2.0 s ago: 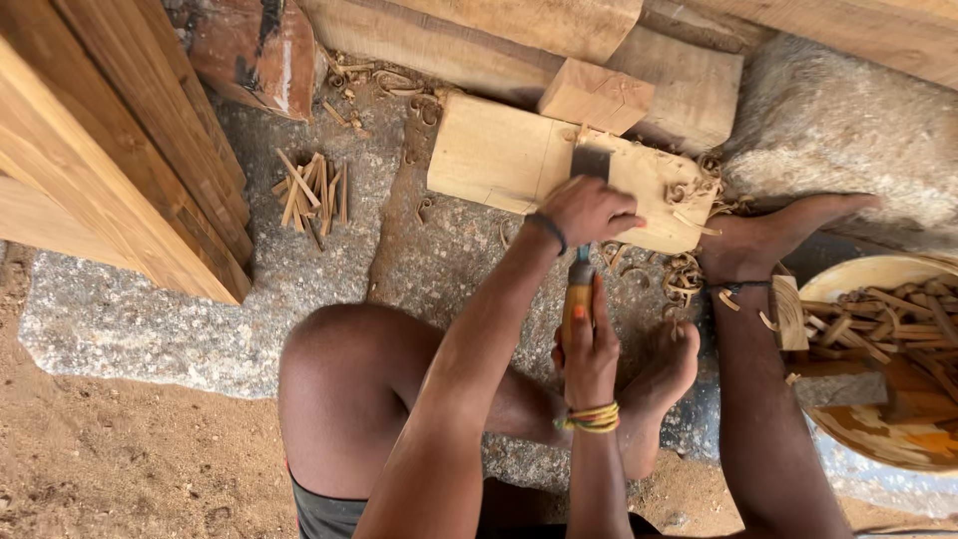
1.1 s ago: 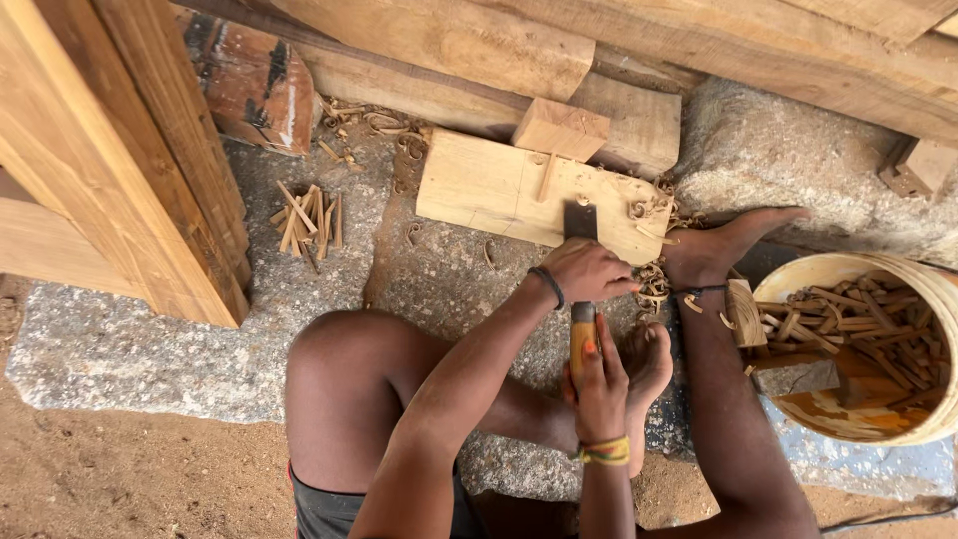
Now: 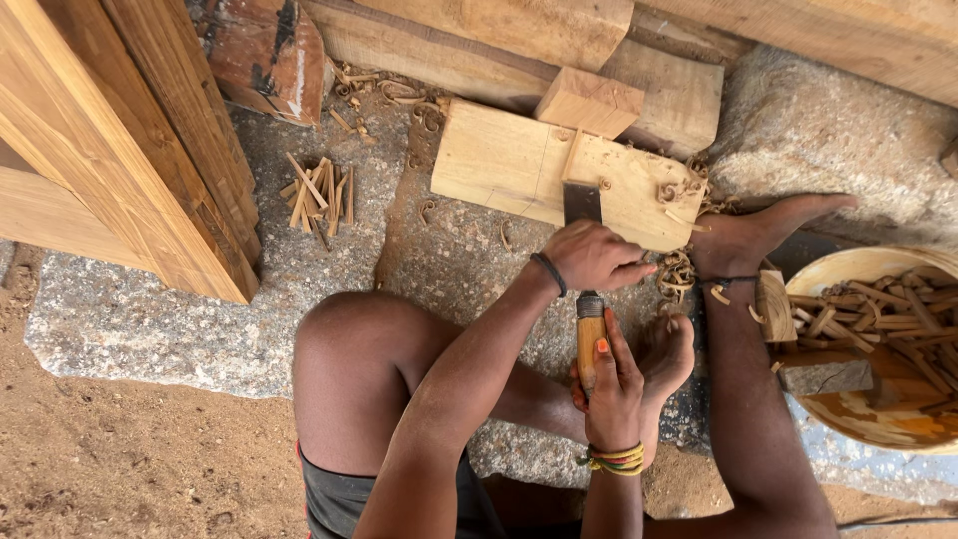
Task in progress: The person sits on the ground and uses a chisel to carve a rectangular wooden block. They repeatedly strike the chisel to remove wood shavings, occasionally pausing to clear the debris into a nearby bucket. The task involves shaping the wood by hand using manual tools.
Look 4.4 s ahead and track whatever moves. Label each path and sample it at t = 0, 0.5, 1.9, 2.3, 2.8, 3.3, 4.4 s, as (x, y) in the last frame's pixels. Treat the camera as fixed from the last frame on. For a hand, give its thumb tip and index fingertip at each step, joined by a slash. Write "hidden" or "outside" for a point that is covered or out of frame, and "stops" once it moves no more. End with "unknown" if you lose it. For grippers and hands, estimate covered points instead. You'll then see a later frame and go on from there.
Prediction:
wide chisel with wooden handle: (588, 281) (587, 284) (588, 279) (586, 278) (582, 274) (576, 265) (587, 239)
left hand: (648, 274)/(620, 265) (648, 273)/(623, 264) (649, 268)/(622, 257) (647, 257)/(625, 250) (650, 254)/(608, 253) (646, 245)/(607, 242) (632, 228)/(622, 207)
right hand: (604, 346)/(600, 317) (603, 343)/(602, 311) (602, 339)/(601, 308) (601, 336)/(601, 305) (591, 330)/(597, 300) (584, 315)/(593, 287) (596, 289)/(602, 264)

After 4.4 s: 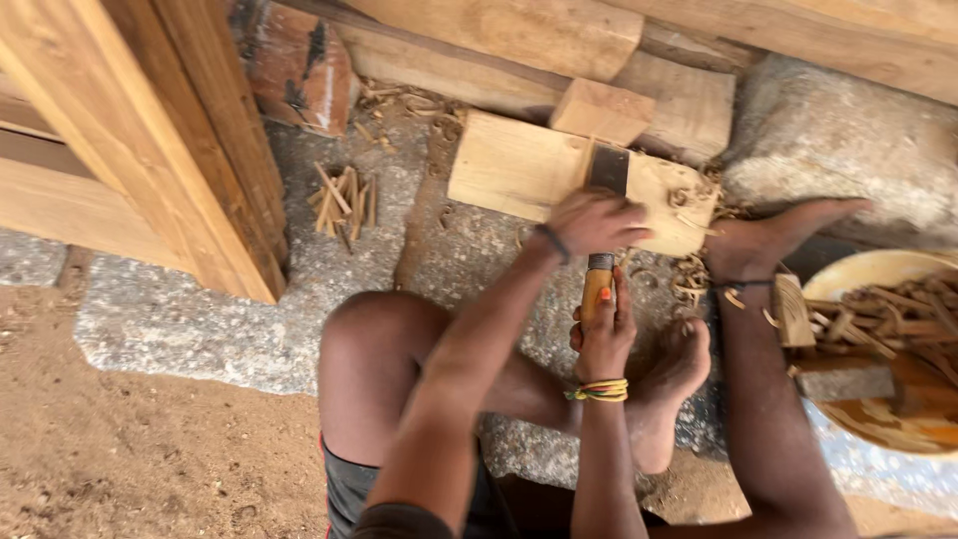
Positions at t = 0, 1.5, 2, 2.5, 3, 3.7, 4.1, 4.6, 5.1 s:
wide chisel with wooden handle: (602, 243) (625, 291) (597, 286) (589, 258) (581, 232) (616, 271) (613, 271) (607, 276) (602, 274)
thin wooden peg: (588, 160) (585, 156) (582, 158) (582, 158) (581, 156) (579, 153) (518, 127) (332, 189) (363, 199)
left hand: (648, 232)/(638, 211) (638, 230)/(635, 171) (652, 271)/(627, 258) (646, 238)/(620, 232) (639, 212)/(623, 200) (596, 179)/(565, 158) (513, 141)/(499, 140) (348, 193)/(313, 200) (384, 176)/(362, 175)
right hand: (610, 291)/(616, 267) (639, 356)/(636, 331) (613, 344)/(614, 315) (599, 309)/(603, 284) (593, 287)/(599, 265) (611, 328)/(623, 305) (608, 325)/(616, 305) (597, 329)/(590, 325) (587, 327)/(582, 320)

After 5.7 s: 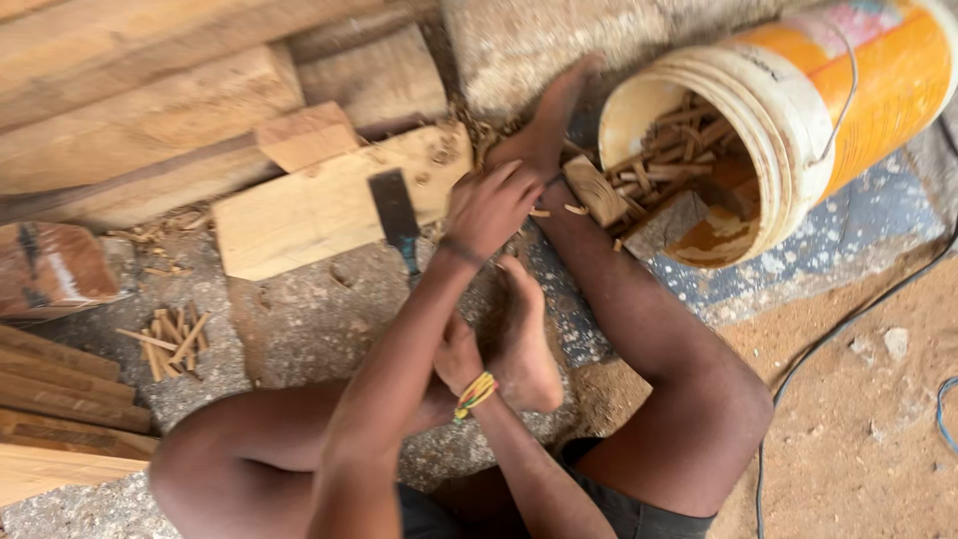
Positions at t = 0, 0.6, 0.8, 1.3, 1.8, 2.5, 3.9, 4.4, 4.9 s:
wide chisel with wooden handle: (412, 266) (411, 257) (416, 260) (395, 279) (409, 264) (409, 253) (412, 263) (412, 270) (410, 275)
thin wooden peg: hidden hidden hidden hidden hidden (591, 110) (310, 190) (314, 191) (288, 195)
left hand: (536, 190)/(529, 185) (603, 149)/(601, 154) (612, 162)/(613, 157) (587, 185)/(589, 184) (614, 161)/(612, 166) (596, 116)/(586, 102) (349, 192)/(327, 195) (353, 207)/(325, 187) (381, 205)/(342, 170)
right hand: (423, 316)/(428, 296) (425, 318)/(432, 294) (421, 317)/(430, 292) (426, 324)/(439, 296) (430, 324)/(444, 294) (443, 307)/(460, 280) (417, 317)/(423, 316) (421, 323)/(439, 284) (426, 324)/(440, 287)

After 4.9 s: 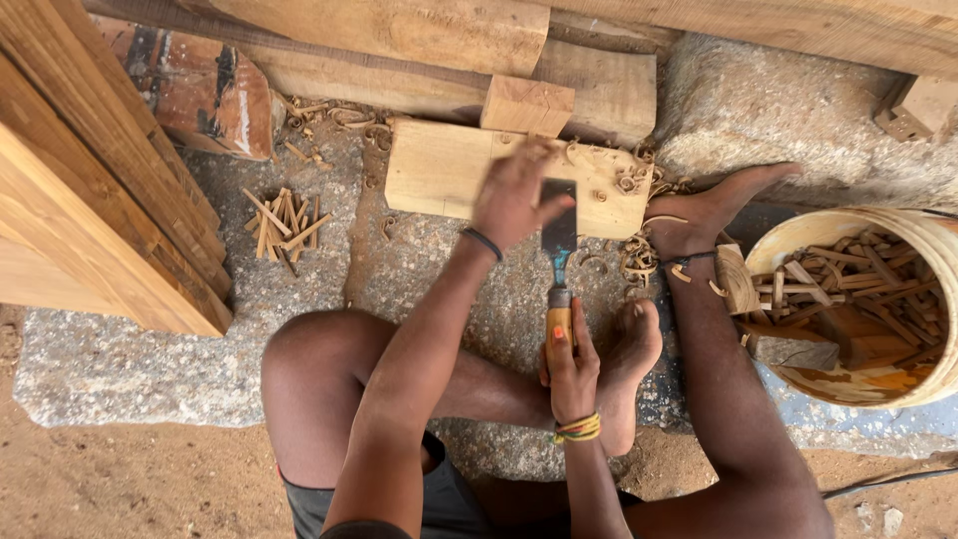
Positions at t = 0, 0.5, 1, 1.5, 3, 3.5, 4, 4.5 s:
wide chisel with wooden handle: (560, 275) (556, 279) (556, 276) (555, 276) (553, 260) (556, 256) (557, 260) (569, 262)
left hand: (571, 199)/(556, 148) (610, 282)/(594, 260) (610, 277)/(587, 261) (609, 272)/(589, 257) (588, 198)/(576, 190) outside (540, 375)/(544, 325) (527, 206)/(522, 175)
right hand: (559, 330)/(578, 299) (571, 331)/(575, 302) (576, 326)/(573, 300) (576, 327)/(573, 299) (549, 315)/(563, 289) (545, 303)/(541, 299) (543, 313)/(541, 307) (559, 321)/(560, 305)

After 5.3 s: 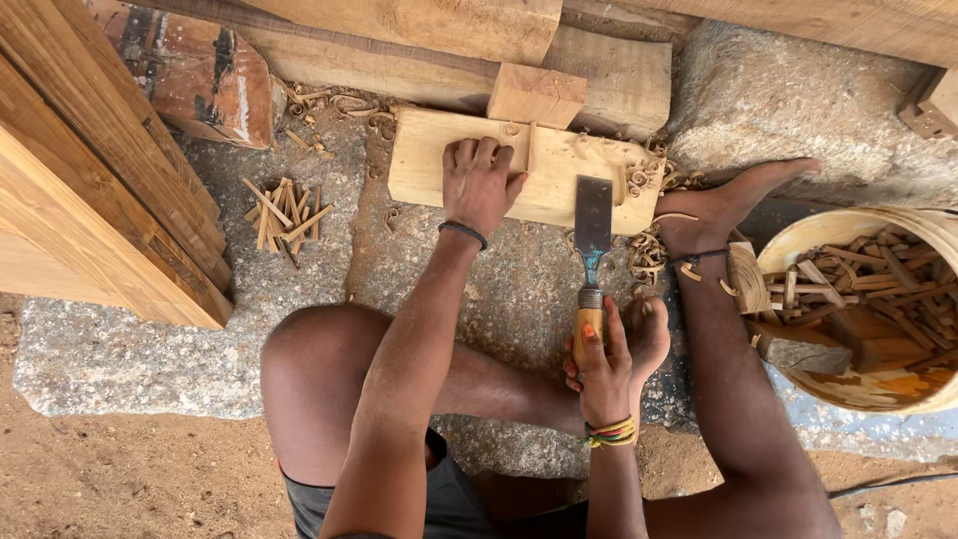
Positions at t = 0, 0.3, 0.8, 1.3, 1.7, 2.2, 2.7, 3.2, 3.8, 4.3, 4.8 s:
wide chisel with wooden handle: (591, 274) (584, 277) (580, 277) (559, 279) (554, 275) (551, 265) (553, 230) (587, 270) (581, 275) (576, 272) (563, 269)
left hand: (527, 175)/(505, 154) (532, 173)/(506, 143) (554, 182)/(533, 125) (621, 273)/(608, 253) (615, 270)/(598, 250) (614, 257)/(590, 242) (616, 212)/(588, 208) (656, 261)/(638, 250) (638, 255)/(613, 254) (634, 247)/(609, 245) (625, 244)/(593, 245)
right hand: (592, 329)/(604, 301) (584, 333)/(597, 305) (586, 333)/(599, 301) (574, 332)/(575, 300) (575, 326)/(573, 297) (560, 314)/(567, 285) (556, 269)/(564, 243) (597, 322)/(596, 289) (605, 328)/(596, 298) (600, 321)/(597, 293) (574, 319)/(580, 287)

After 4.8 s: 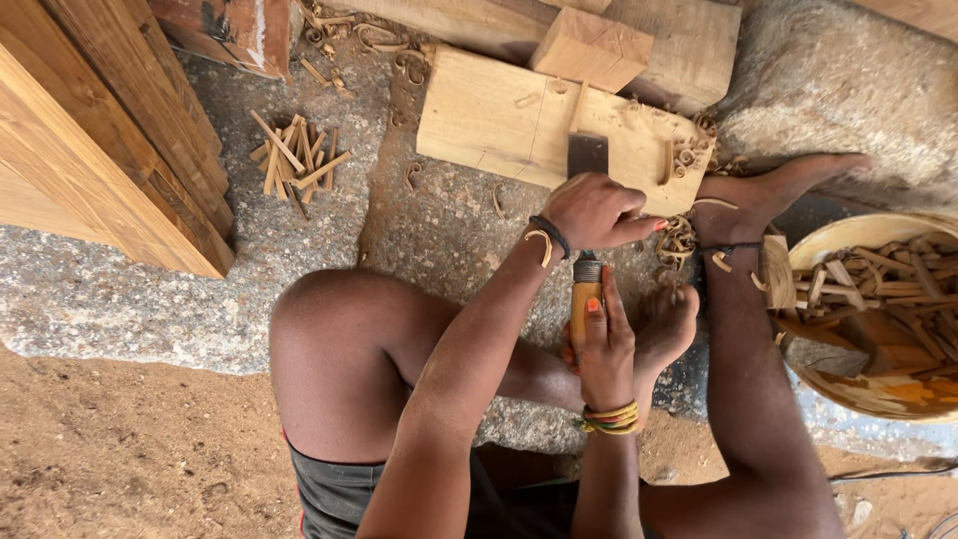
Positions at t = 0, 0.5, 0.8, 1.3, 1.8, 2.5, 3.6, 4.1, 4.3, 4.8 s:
wide chisel with wooden handle: (587, 247) (583, 240) (584, 221) (589, 205) (616, 259) (609, 261) (582, 236) (576, 211) (574, 199) (616, 242)
thin wooden peg: (578, 108) (578, 108) (578, 108) (569, 101) (561, 95) (568, 99) (578, 94) (578, 94) (578, 94) (566, 99)
left hand: (657, 227)/(619, 224) (655, 224)/(613, 220) (657, 202)/(616, 197) (652, 189)/(638, 171) (559, 134)/(551, 84) (561, 128)/(549, 106) (649, 211)/(614, 210) (647, 190)/(610, 188) (646, 179)/(608, 176) (589, 154)/(582, 118)
right hand: (597, 303)/(604, 268) (590, 291)/(600, 260) (589, 268)/(599, 238) (601, 252)/(605, 222) (603, 320)/(623, 289) (604, 321)/(619, 296) (593, 288)/(598, 258) (583, 258)/(592, 230) (577, 238)/(587, 215) (611, 293)/(617, 265)

